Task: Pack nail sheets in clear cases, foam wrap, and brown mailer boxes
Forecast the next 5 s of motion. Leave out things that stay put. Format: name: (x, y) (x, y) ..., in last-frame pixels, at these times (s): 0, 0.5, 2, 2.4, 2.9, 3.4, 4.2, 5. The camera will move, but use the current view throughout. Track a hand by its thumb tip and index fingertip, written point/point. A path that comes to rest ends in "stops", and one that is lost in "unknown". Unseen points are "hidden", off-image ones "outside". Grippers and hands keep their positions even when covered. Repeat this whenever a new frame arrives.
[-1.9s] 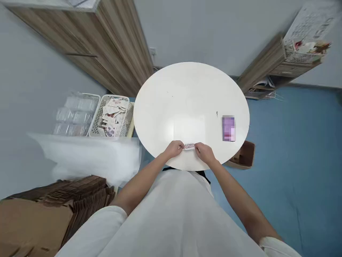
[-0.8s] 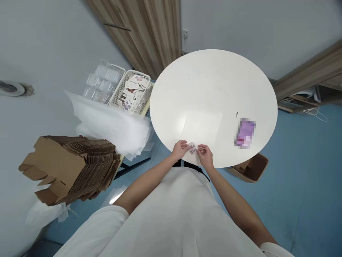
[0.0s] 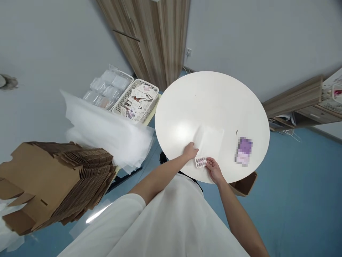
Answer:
purple press-on nail sheet: (201, 162) (171, 139) (141, 110) (141, 104) (177, 136) (199, 157) (199, 155) (199, 154)
white foam wrap sheet: (208, 145) (137, 129) hidden hidden hidden hidden hidden hidden
left hand: (198, 151)/(196, 146) (126, 131)/(129, 129) (138, 115)/(138, 110) (138, 111)/(137, 105) (172, 135)/(173, 135) (197, 150)/(199, 147) (196, 160)/(197, 153) (193, 160)/(194, 150)
right hand: (207, 164)/(208, 160) (176, 139)/(178, 138) (141, 113)/(143, 104) (142, 107)/(144, 98) (185, 137)/(185, 130) (206, 157)/(204, 156) (204, 162)/(204, 157) (204, 162)/(203, 157)

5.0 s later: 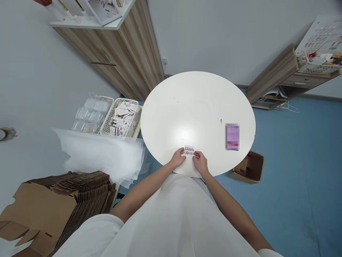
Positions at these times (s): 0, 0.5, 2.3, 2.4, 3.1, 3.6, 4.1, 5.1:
purple press-on nail sheet: (189, 151) (189, 151) (150, 129) stops
clear hinged plastic case: hidden hidden (99, 108) (101, 108) (109, 107) (166, 134) (200, 152) (193, 153)
left hand: (185, 158)/(185, 149) (185, 155)/(186, 145) (98, 114)/(93, 112) (98, 112)/(93, 110) (103, 110)/(99, 108) (158, 134)/(156, 133) (194, 152)/(194, 146) (186, 167)/(185, 139)
right hand: (195, 158)/(194, 153) (194, 156)/(194, 146) (106, 112)/(106, 104) (106, 110)/(107, 101) (111, 105)/(116, 102) (173, 136)/(175, 136) (207, 158)/(208, 160) (196, 164)/(195, 154)

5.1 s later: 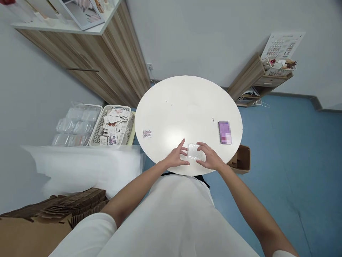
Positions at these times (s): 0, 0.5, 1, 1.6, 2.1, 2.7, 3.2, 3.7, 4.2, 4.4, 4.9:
clear hinged plastic case: (194, 151) (198, 146) (200, 143) (198, 144) (191, 143) (191, 142) (192, 139) stops
left hand: (189, 165)/(184, 139) (197, 157)/(195, 139) (200, 153)/(196, 137) (195, 155)/(192, 145) (188, 154)/(184, 144) (186, 151)/(185, 144) (188, 150)/(188, 143) (185, 151)/(184, 144) (144, 140)/(142, 134) (145, 138)/(142, 129) (145, 138)/(145, 130)
right hand: (198, 161)/(196, 152) (201, 156)/(201, 145) (204, 151)/(203, 142) (201, 136)/(200, 142) (199, 149)/(198, 145) (198, 152)/(196, 145) (199, 150)/(195, 147) (198, 149)/(198, 142) (161, 142)/(161, 136) (153, 139)/(153, 132) (150, 137)/(151, 130)

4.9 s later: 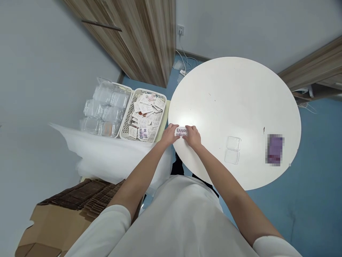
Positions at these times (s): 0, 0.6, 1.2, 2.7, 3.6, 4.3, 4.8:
purple press-on nail sheet: (181, 132) (184, 135) (229, 158) (243, 165) (255, 169) (238, 160) (194, 133)
clear hinged plastic case: (232, 150) (232, 150) (232, 150) (244, 160) (254, 168) (238, 160) (194, 133)
left hand: (180, 137)/(179, 126) (180, 140)/(181, 127) (222, 163)/(226, 150) (237, 164)/(232, 156) (247, 170)/(240, 160) (231, 165)/(223, 155) (190, 140)/(185, 132)
right hand: (184, 136)/(186, 127) (188, 138)/(189, 129) (231, 164)/(233, 151) (253, 165)/(247, 157) (264, 173)/(258, 161) (246, 164)/(243, 156) (200, 139)/(201, 133)

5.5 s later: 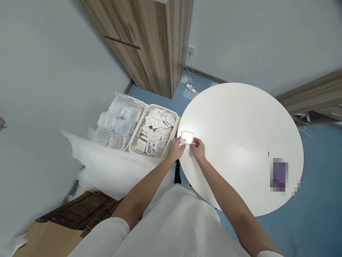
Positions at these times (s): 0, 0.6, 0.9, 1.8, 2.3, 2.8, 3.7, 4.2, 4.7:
white foam wrap sheet: hidden hidden hidden (154, 165) (158, 165) (152, 165) (212, 157) (220, 162) (222, 159)
left hand: (185, 145)/(182, 137) (185, 152)/(179, 140) (181, 174)/(178, 164) (153, 184)/(141, 174) (144, 181)/(128, 181) unknown
right hand: (192, 144)/(194, 139) (193, 148)/(194, 143) (193, 167)/(193, 158) (134, 184)/(133, 170) (138, 168)/(139, 157) (143, 167)/(140, 160) (251, 190)/(244, 180) (246, 197)/(241, 188) (236, 190)/(236, 178)

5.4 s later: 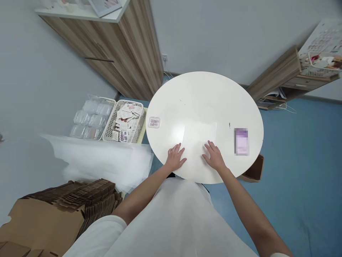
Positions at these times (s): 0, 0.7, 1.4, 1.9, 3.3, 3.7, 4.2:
purple press-on nail sheet: (154, 123) (153, 123) (186, 141) (196, 157) stops
clear hinged plastic case: (154, 123) (153, 123) (186, 141) (196, 157) stops
left hand: (185, 158)/(185, 149) (150, 128)/(148, 121) (177, 149)/(180, 139) (189, 164)/(192, 156) (189, 167)/(196, 158) (190, 159)/(197, 157) (191, 162)/(196, 158)
right hand: (203, 155)/(204, 145) (159, 131)/(159, 122) (193, 153)/(191, 142) (205, 169)/(201, 158) (199, 164)/(194, 157) (198, 167)/(196, 156) (203, 164)/(197, 159)

